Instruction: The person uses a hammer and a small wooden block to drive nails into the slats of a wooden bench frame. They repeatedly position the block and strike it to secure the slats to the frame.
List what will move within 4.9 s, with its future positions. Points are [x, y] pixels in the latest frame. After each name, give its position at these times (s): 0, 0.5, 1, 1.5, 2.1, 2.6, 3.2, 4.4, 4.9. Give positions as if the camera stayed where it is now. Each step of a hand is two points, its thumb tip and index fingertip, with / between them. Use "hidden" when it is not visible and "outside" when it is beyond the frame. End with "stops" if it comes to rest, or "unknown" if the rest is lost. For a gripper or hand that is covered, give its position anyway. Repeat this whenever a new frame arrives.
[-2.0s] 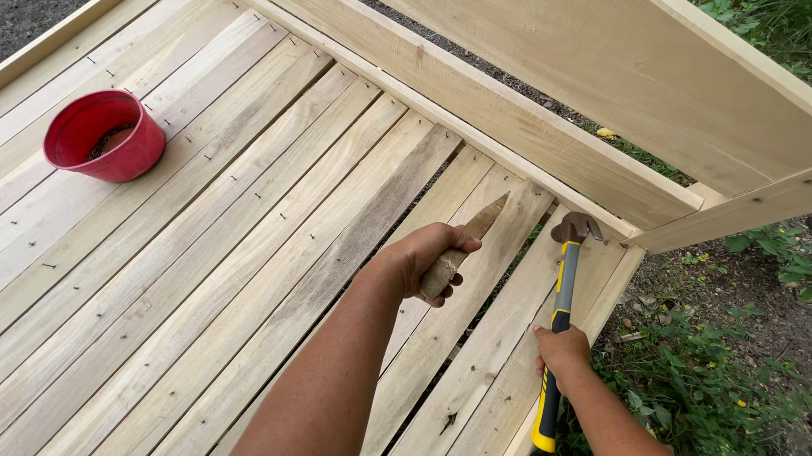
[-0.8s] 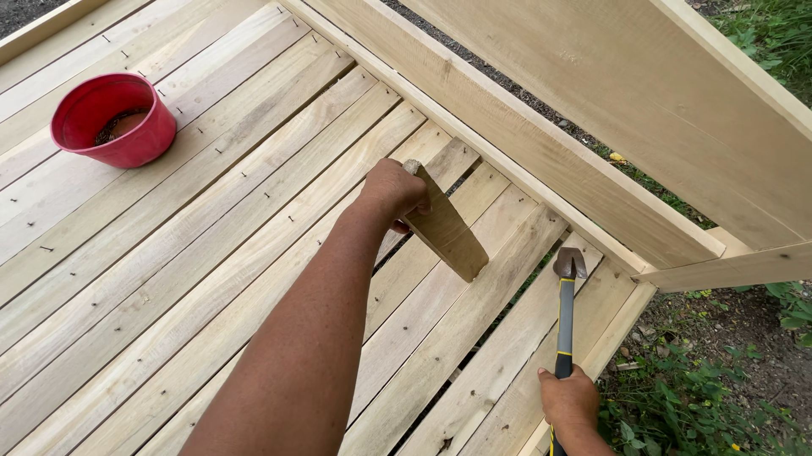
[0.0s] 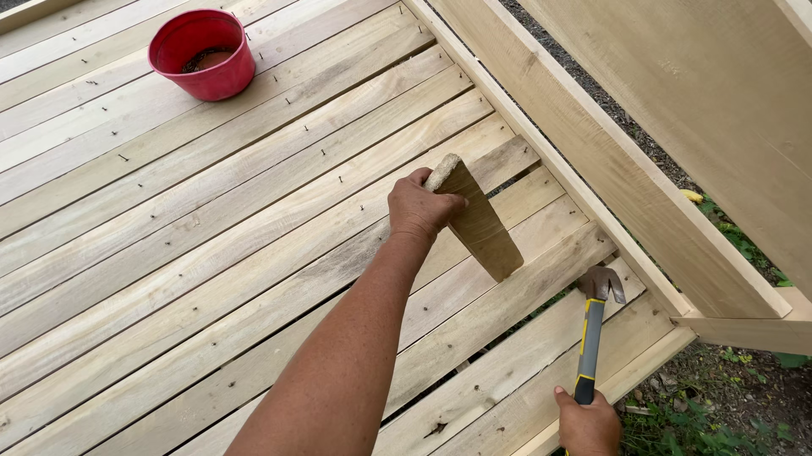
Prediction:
claw hammer with yellow, grey and black handle: [590, 345] [587, 211] [570, 235] [588, 221] [644, 198] [582, 266] [623, 278] [584, 323] [581, 321]
small wedge-shaped wooden block: [477, 222] [481, 216] [477, 219] [484, 212] [506, 212] [505, 225] [513, 224] [508, 235] [494, 233]
left hand: [464, 202]/[444, 181] [483, 207]/[465, 195] [479, 205]/[460, 193] [491, 211]/[472, 203] [511, 219]/[496, 208] [513, 231]/[495, 227] [517, 244]/[502, 237] [516, 248]/[506, 241] [509, 243]/[497, 241]
right hand: [557, 391]/[569, 408] [555, 278]/[576, 294] [566, 292]/[598, 305] [571, 271]/[598, 282] [630, 279]/[654, 284] [580, 334]/[602, 350] [589, 341]/[611, 363] [568, 365]/[589, 387] [573, 369]/[593, 383]

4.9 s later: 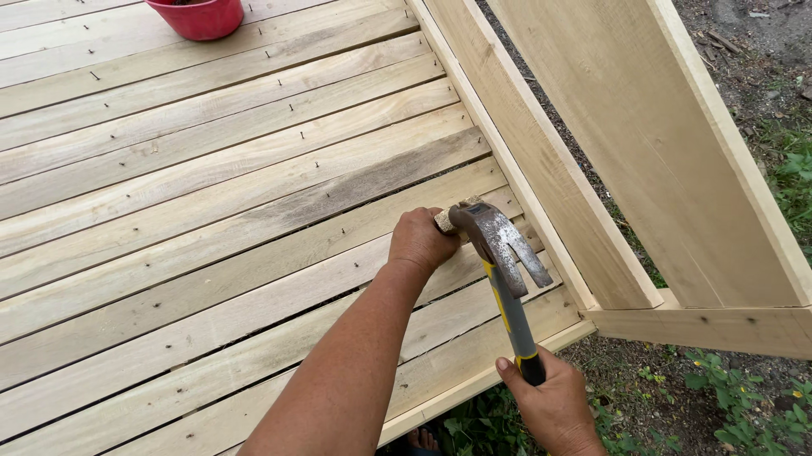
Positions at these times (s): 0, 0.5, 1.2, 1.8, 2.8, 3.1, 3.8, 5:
claw hammer with yellow, grey and black handle: [514, 317] [527, 323] [548, 303] [531, 320] [573, 315] [562, 311] [581, 341] [500, 353]
small wedge-shaped wooden block: [449, 223] [458, 221] [461, 222] [463, 221] [467, 221] [469, 218] [467, 217] hidden
left hand: [461, 234]/[451, 231] [456, 236]/[447, 230] [457, 236]/[451, 231] [463, 234]/[451, 233] [465, 235]/[454, 234] [465, 234]/[455, 234] [461, 235]/[454, 230] [526, 263]/[506, 233]
right hand: [497, 359]/[514, 376] [510, 360]/[521, 372] [518, 347]/[533, 363] [512, 358]/[519, 366] [553, 349]/[566, 358] [554, 346]/[568, 351] [562, 382]/[574, 392] [477, 351]/[485, 365]

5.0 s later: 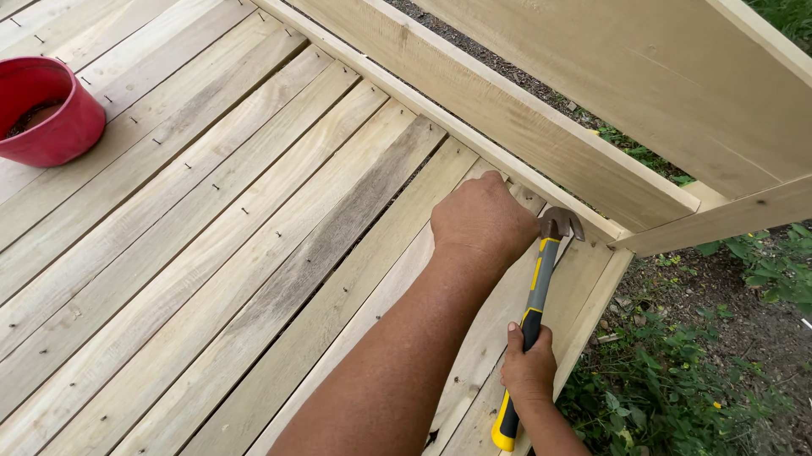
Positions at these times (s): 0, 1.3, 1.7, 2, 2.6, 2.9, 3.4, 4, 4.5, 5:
claw hammer with yellow, grey and black handle: [533, 314] [519, 299] [536, 295] [535, 299] [539, 300] [543, 298] [543, 297] [536, 286] [541, 282] [537, 270]
small wedge-shaped wooden block: hidden [450, 244] [460, 241] [468, 243] hidden hidden hidden hidden hidden hidden
left hand: [530, 224]/[493, 204] [470, 195]/[471, 186] [501, 169]/[500, 166] [512, 165]/[509, 162] [526, 167]/[525, 166] [523, 163]/[522, 162] [514, 159]/[514, 158] [525, 156]/[525, 151] stops
right hand: [512, 324]/[524, 331] [493, 323]/[507, 332] [507, 321]/[517, 329] [502, 325]/[515, 337] [511, 327]/[526, 337] [512, 323]/[523, 339] [511, 318]/[518, 335] [503, 305]/[514, 323] [506, 299]/[515, 317] [502, 285]/[511, 302]

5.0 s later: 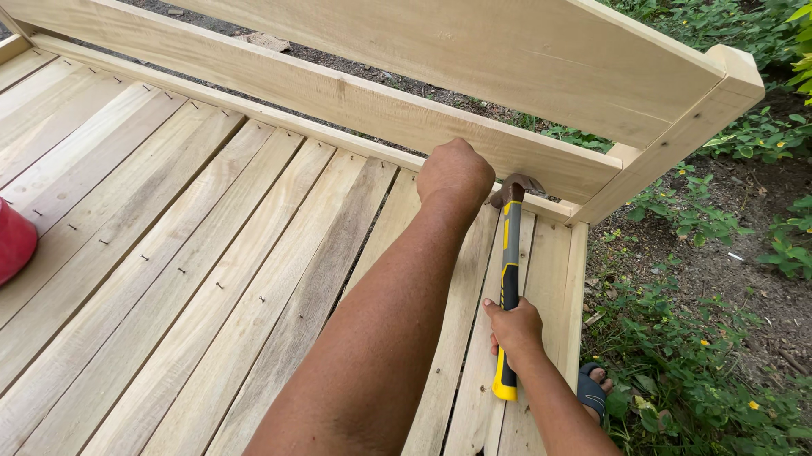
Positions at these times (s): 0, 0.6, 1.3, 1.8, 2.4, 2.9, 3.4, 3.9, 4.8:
claw hammer with yellow, grey and black handle: [510, 276] [501, 277] [510, 300] [485, 285] [509, 294] [510, 286] [519, 288] [504, 276] [542, 251]
left hand: [473, 172]/[471, 170] [498, 185]/[481, 177] [478, 171]/[476, 171] [481, 178]/[478, 174] [484, 171]/[482, 169] [483, 170]/[479, 169] [475, 172]/[474, 170] [482, 172]/[479, 174] [470, 169]/[466, 167]
right hand: [484, 301]/[498, 314] [478, 301]/[491, 313] [479, 312]/[487, 328] [465, 283]/[471, 304] [488, 289]/[492, 306] [486, 281]/[493, 300] [488, 310]/[498, 320] [480, 301]/[496, 310] [515, 296]/[530, 309]

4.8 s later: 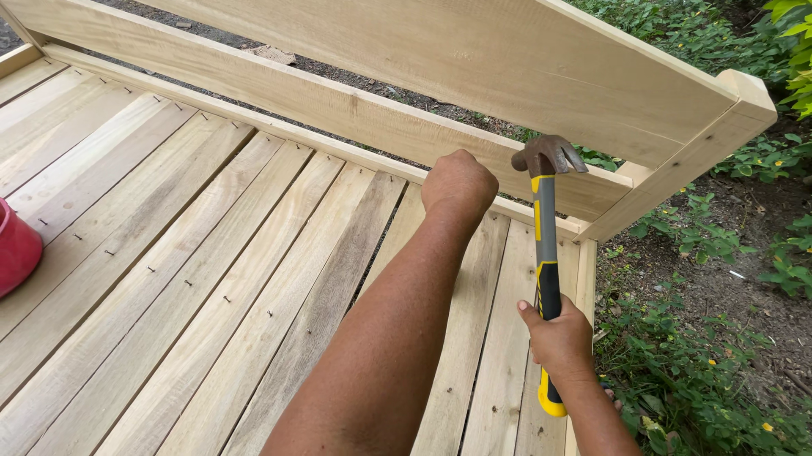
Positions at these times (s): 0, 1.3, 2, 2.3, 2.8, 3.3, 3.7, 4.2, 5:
claw hammer with yellow, grey and black handle: [547, 266] [550, 257] [528, 315] [540, 335] [517, 310] [504, 293] [499, 299] [497, 294] [509, 311]
right hand: [520, 311]/[534, 325] [517, 300]/[532, 316] [511, 352]/[528, 360] [523, 378]/[540, 386] [495, 332]/[506, 342] [488, 286]/[490, 305] [485, 294]/[486, 311] [484, 285]/[486, 304] [488, 305]/[484, 324]

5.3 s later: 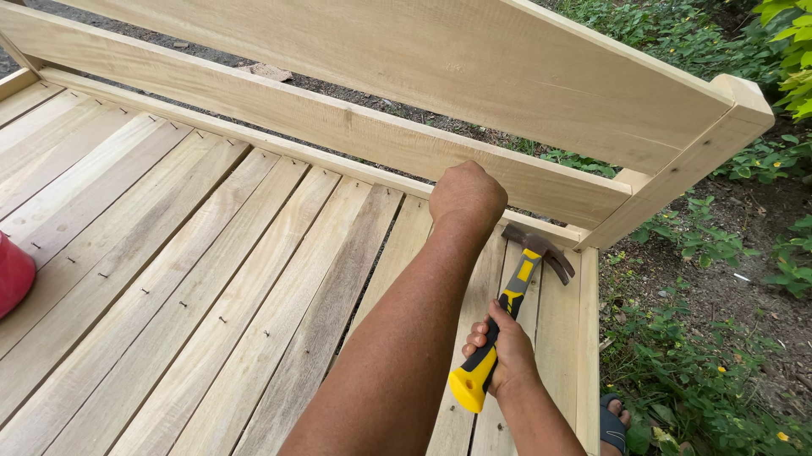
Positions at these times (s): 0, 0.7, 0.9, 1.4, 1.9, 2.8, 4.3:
claw hammer with yellow, grey and black handle: [507, 307] [511, 310] [513, 317] [511, 321] [521, 318] [516, 323] [525, 304]
right hand: [490, 303]/[489, 320] [490, 313]/[492, 332] [495, 336]/[500, 355] [499, 370]/[513, 378] [503, 361]/[516, 378] [500, 359]/[508, 361] [512, 316]/[524, 339]

